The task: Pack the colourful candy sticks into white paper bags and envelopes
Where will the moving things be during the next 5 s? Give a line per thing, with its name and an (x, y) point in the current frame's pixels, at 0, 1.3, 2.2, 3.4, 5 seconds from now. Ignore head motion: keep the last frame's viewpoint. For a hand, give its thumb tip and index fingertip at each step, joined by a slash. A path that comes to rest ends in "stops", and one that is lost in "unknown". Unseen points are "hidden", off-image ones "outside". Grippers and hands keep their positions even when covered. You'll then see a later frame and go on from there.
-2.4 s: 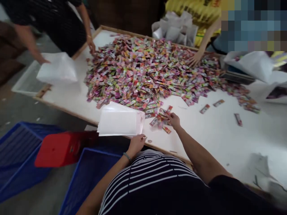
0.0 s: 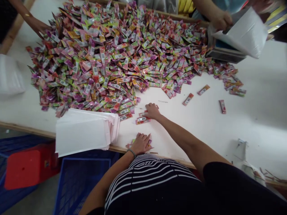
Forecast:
white padded envelope: hidden hidden (82, 136) (84, 139) (124, 133)
bunch of colourful candy sticks: (140, 143) (143, 140) (148, 142) (142, 146) (146, 132)
left hand: (153, 148)/(151, 135) (151, 144)/(151, 135) (145, 155)/(145, 138) (108, 139)/(100, 135) (143, 144)/(145, 125)
right hand: (147, 109)/(148, 106) (147, 101)/(147, 101) (135, 117)/(132, 115) (145, 148)/(139, 141) (145, 140)/(142, 133)

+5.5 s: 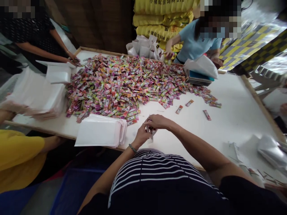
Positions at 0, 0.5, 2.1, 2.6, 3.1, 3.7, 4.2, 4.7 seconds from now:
white padded envelope: (151, 131) (146, 133) hidden (125, 143) (126, 141) (124, 141) (125, 140) (126, 140)
bunch of colourful candy sticks: (148, 127) (142, 131) hidden hidden hidden hidden hidden hidden
left hand: (151, 134)/(150, 120) (144, 138)/(142, 123) unknown
right hand: (146, 125)/(148, 125) (144, 133)/(144, 133) (140, 124)/(139, 126) unknown

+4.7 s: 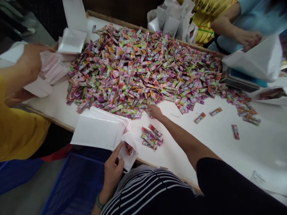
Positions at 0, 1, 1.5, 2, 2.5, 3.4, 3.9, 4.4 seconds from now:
white padded envelope: (128, 151) (134, 150) (138, 144) (147, 142) (130, 142) (145, 146) (147, 145) (140, 150)
bunch of colourful candy sticks: (152, 137) (154, 138) (158, 141) (198, 172) (144, 157) (170, 158) (153, 208) hidden
left hand: (122, 159)/(122, 144) (128, 157)/(127, 141) (133, 152)/(132, 134) (141, 149)/(141, 132) (126, 151)/(124, 134) (138, 150)/(140, 134) (151, 153)/(151, 135) (147, 152)/(142, 134)
right hand: (148, 112)/(147, 112) (152, 129)/(152, 125) (153, 142)/(152, 133) (174, 144)/(172, 137) (140, 155)/(139, 147) (161, 146)/(161, 144) (162, 149)/(159, 145) (142, 148)/(142, 147)

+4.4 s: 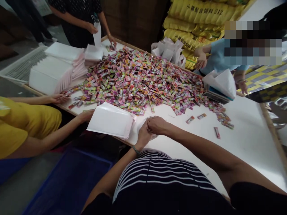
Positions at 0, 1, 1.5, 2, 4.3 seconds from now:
white padded envelope: (147, 130) (156, 124) (160, 128) (169, 130) (159, 133)
left hand: (152, 131)/(149, 118) (154, 131)/(151, 116) (155, 124)/(153, 112) (162, 122)/(158, 125) (154, 125)/(150, 130)
right hand: (150, 126)/(149, 127) (168, 129)/(165, 131) (157, 133)/(157, 136) (180, 137)/(174, 137) (166, 137)/(160, 136)

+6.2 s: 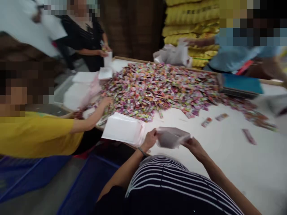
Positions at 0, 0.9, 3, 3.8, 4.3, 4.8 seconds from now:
white padded envelope: (172, 137) (171, 132) (185, 144) (170, 134) (172, 135) (172, 140)
left hand: (159, 134)/(156, 135) (155, 118)/(158, 122) (180, 131)/(176, 130) (171, 124)/(168, 125) (168, 123)/(165, 123) (164, 127)/(164, 126)
right hand: (179, 141)/(177, 137) (186, 112)/(184, 119) outside (175, 132)/(176, 134) (178, 127)/(179, 125) (182, 132)/(179, 131)

